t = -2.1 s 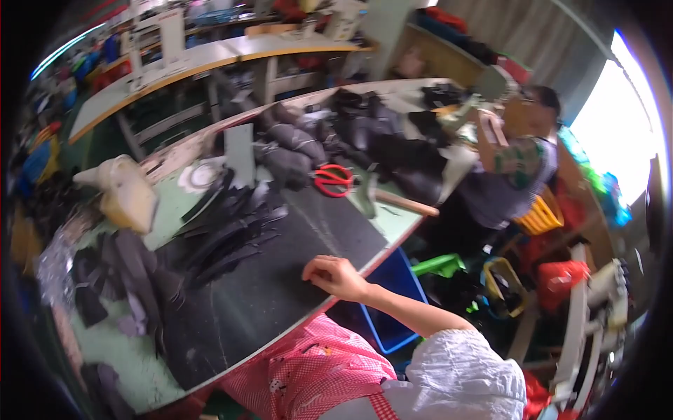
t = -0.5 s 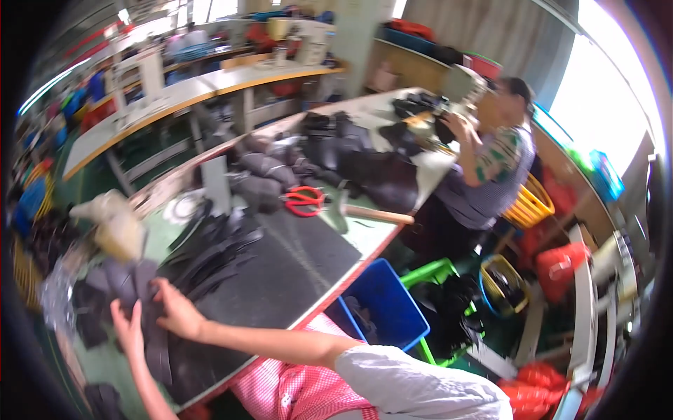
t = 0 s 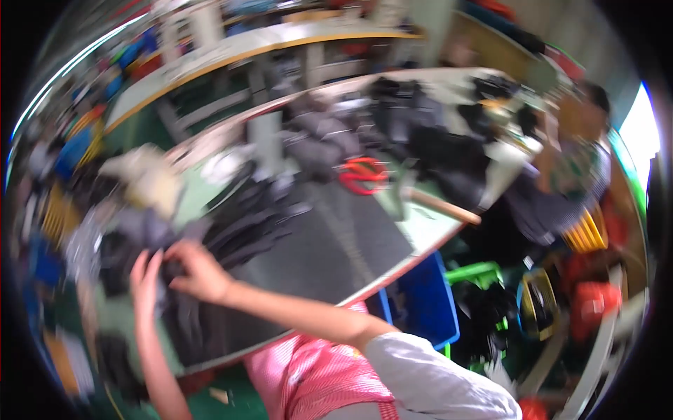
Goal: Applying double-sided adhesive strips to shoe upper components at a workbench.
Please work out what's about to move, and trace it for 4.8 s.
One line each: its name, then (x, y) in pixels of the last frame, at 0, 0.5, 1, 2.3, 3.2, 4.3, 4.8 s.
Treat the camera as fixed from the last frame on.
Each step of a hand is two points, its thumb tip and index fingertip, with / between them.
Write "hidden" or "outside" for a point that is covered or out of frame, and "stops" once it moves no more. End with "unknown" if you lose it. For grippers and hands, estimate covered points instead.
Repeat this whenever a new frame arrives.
stack of grey shoe upper pieces: (173, 289) (194, 266) (188, 285) (165, 278) (183, 293) (194, 312) (191, 307)
left hand: (160, 254)/(155, 247) (180, 257)/(174, 249) (172, 276)/(168, 265) (206, 285)/(207, 286) (170, 276)/(153, 272) (168, 324)/(157, 315) (191, 336)/(170, 314)
right hand: (180, 277)/(175, 252) (210, 248)/(220, 200) (213, 253)/(204, 242) (234, 274)/(233, 257) (192, 287)/(197, 267) (193, 274)/(176, 221) (186, 326)/(201, 312)

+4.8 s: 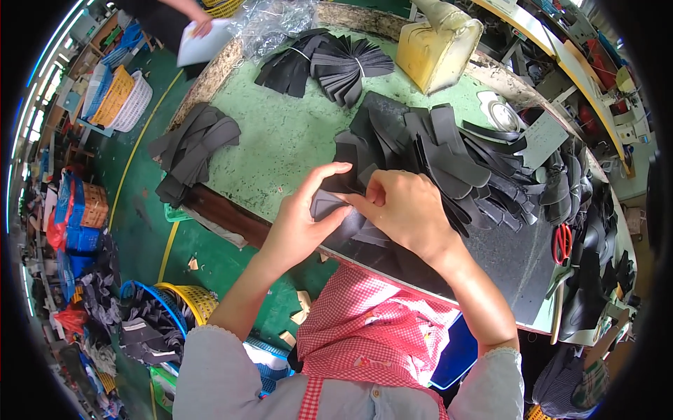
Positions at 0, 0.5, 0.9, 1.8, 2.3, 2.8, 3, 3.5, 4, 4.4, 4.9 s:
stack of grey shoe upper pieces: (379, 189) (393, 191) (416, 204) (423, 194) (414, 182) (387, 197) (380, 196) (365, 191) (369, 205) (351, 189) (321, 213)
left hand: (344, 212)/(345, 172) (355, 222)/(337, 160) (291, 213)/(278, 180) (382, 237)/(408, 221) (370, 242)/(383, 233) (366, 176)/(348, 128) (369, 187)/(321, 127) (350, 178)/(314, 129) (362, 179)/(323, 138) (348, 155)/(334, 124) (322, 179)/(302, 131)
right hand: (350, 199)/(379, 200) (367, 198)/(386, 208) (413, 196)/(422, 196) (449, 167)/(451, 181) (471, 160)/(479, 163) (378, 183)/(412, 169) (382, 185)/(411, 179) (368, 185)/(393, 181) (450, 191)/(451, 192) (506, 188)/(489, 178) (455, 204)/(459, 188)

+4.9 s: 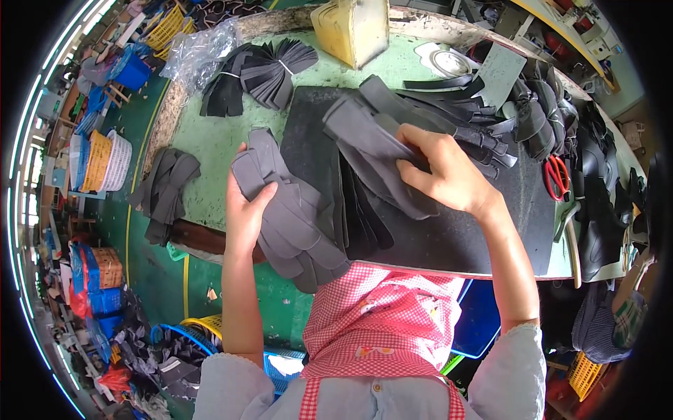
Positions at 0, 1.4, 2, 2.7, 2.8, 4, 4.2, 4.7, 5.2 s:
stack of grey shoe upper pieces: (286, 215) (298, 211) (300, 221) (337, 166) (333, 163) (361, 117) stops
grey shoe upper piece: hidden hidden hidden hidden hidden hidden hidden (319, 91) (381, 228)
narrow black strip: hidden hidden hidden (431, 202) (431, 202) (431, 202) (431, 202) (430, 186) (430, 172)
left hand: (275, 184)/(247, 146) (277, 180)/(267, 165) (279, 199)/(261, 177) (320, 174)/(295, 129) (342, 199)/(349, 152) (380, 168)/(399, 147) (360, 117)/(362, 86) (278, 78)/(284, 65) (386, 248)/(405, 219)
right hand: (406, 170)/(407, 152) (432, 234)/(414, 222) (391, 169)/(397, 145) (399, 121)/(412, 95) (395, 127)/(400, 97) (519, 193)/(514, 175) (456, 190)/(448, 176) (384, 146)/(375, 115) (428, 184)/(448, 182)

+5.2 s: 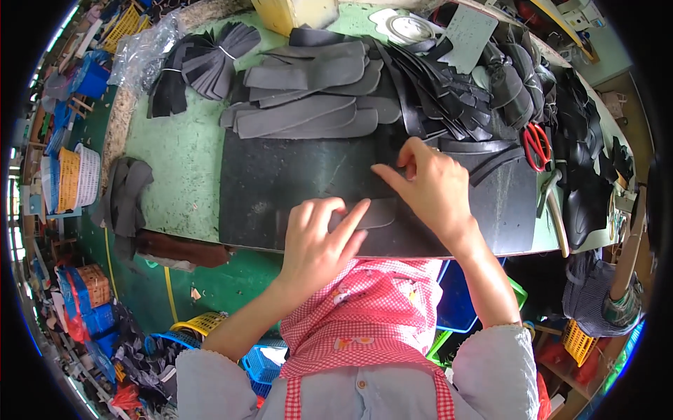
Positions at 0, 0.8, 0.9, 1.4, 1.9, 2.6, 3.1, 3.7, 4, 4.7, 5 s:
grey shoe upper piece: (342, 215) (340, 214) (340, 214) (340, 214) (340, 214) (364, 223) (365, 223) (383, 246) (377, 243) (201, 185) (201, 185)
narrow black strip: (391, 149) (402, 276) (380, 256) (376, 245) (384, 249) (367, 230) (369, 230) (382, 251) (376, 246) (200, 186) (200, 186)
narrow black strip: (495, 163) (495, 163) (495, 163) (495, 163) (495, 163) (495, 163) (495, 163) (495, 163) (495, 163) (471, 165) (475, 173)
left hand: (350, 236)/(366, 204) (364, 259)/(379, 246) (360, 262)/(371, 239) (354, 247)/(357, 213) (329, 250)/(336, 245) (352, 286)/(353, 246) (346, 277)/(343, 233) (354, 283)/(357, 245) (391, 287)/(412, 248) (278, 158)/(286, 128) (296, 126)/(300, 110)
right hand: (391, 162)/(412, 159) (380, 312)/(376, 237) (391, 277)/(375, 245) (385, 259)/(388, 243) (404, 255)/(405, 244) (354, 227)/(360, 221) (356, 228)/(364, 222) (427, 260)/(434, 263) (428, 253)/(451, 253) (466, 180)/(469, 172) (456, 183)/(460, 167)

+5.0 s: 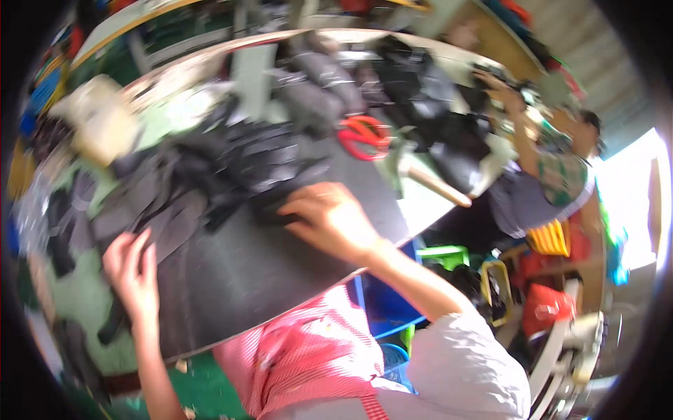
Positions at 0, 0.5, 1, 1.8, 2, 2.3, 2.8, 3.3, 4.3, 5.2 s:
stack of grey shoe upper pieces: (153, 199) (165, 201) (143, 212) (65, 164) (116, 206) (151, 226) (150, 217) stops
grey shoe upper piece: hidden hidden hidden hidden hidden hidden (148, 245) (140, 250) (230, 311) (261, 315)
narrow black strip: (293, 215) (300, 229) (300, 229) (300, 229) (300, 229) (300, 229) (300, 229) (300, 229) (214, 329) (252, 322)
left hand: (147, 250)/(142, 235) (132, 202)/(129, 184) (106, 198)/(108, 187) (50, 178)/(55, 175) (101, 228)/(79, 207) (185, 265)/(153, 222) (114, 287)/(104, 256) (128, 263)/(127, 247) (256, 354)/(242, 330) (269, 359)/(249, 328)
right hand: (294, 225)/(288, 210) (187, 199)/(175, 178) (173, 204)/(164, 166) (191, 238)/(171, 217) (191, 222)/(176, 210) (221, 199)/(211, 189) (217, 240)/(189, 219) (209, 281)/(184, 265) (229, 329)/(232, 318) (302, 313)/(308, 308)

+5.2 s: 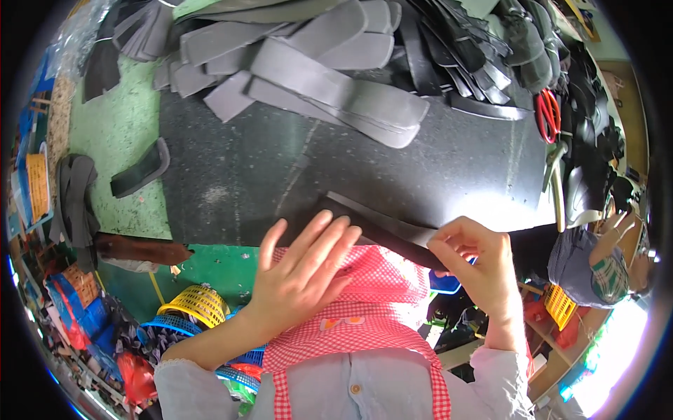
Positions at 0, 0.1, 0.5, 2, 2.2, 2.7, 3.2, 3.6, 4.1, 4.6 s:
grey shoe upper piece: (381, 226) (380, 223) (380, 214) (149, 157) stops
narrow black strip: (381, 235) (382, 229) (390, 218) (145, 162) stops
grey shoe upper piece: hidden hidden hidden (364, 102) (214, 111) (337, 187) (329, 193) (328, 198) (332, 197) (367, 207)
narrow black strip: (489, 109) (489, 109) (489, 109) (489, 109) (489, 109) (503, 135) (322, 192) (321, 194) (327, 195) (365, 211)
left hand: (342, 275)/(349, 233) (343, 272)/(350, 230) (341, 262)/(349, 222) (343, 110)/(353, 95) (222, 144)/(214, 106) (324, 264)/(316, 208) (319, 262)/(326, 222) (303, 265)/(307, 229) (312, 254)/(304, 208) (332, 258)/(326, 215)
right hand: (429, 247)/(433, 243) (436, 254)/(436, 247) (429, 232)/(440, 235) (399, 147)/(395, 119) (427, 148)/(421, 130) (513, 146)/(515, 135) (314, 195)/(323, 185) (315, 198)/(324, 191) (312, 198)/(322, 188) (416, 236)/(421, 220)

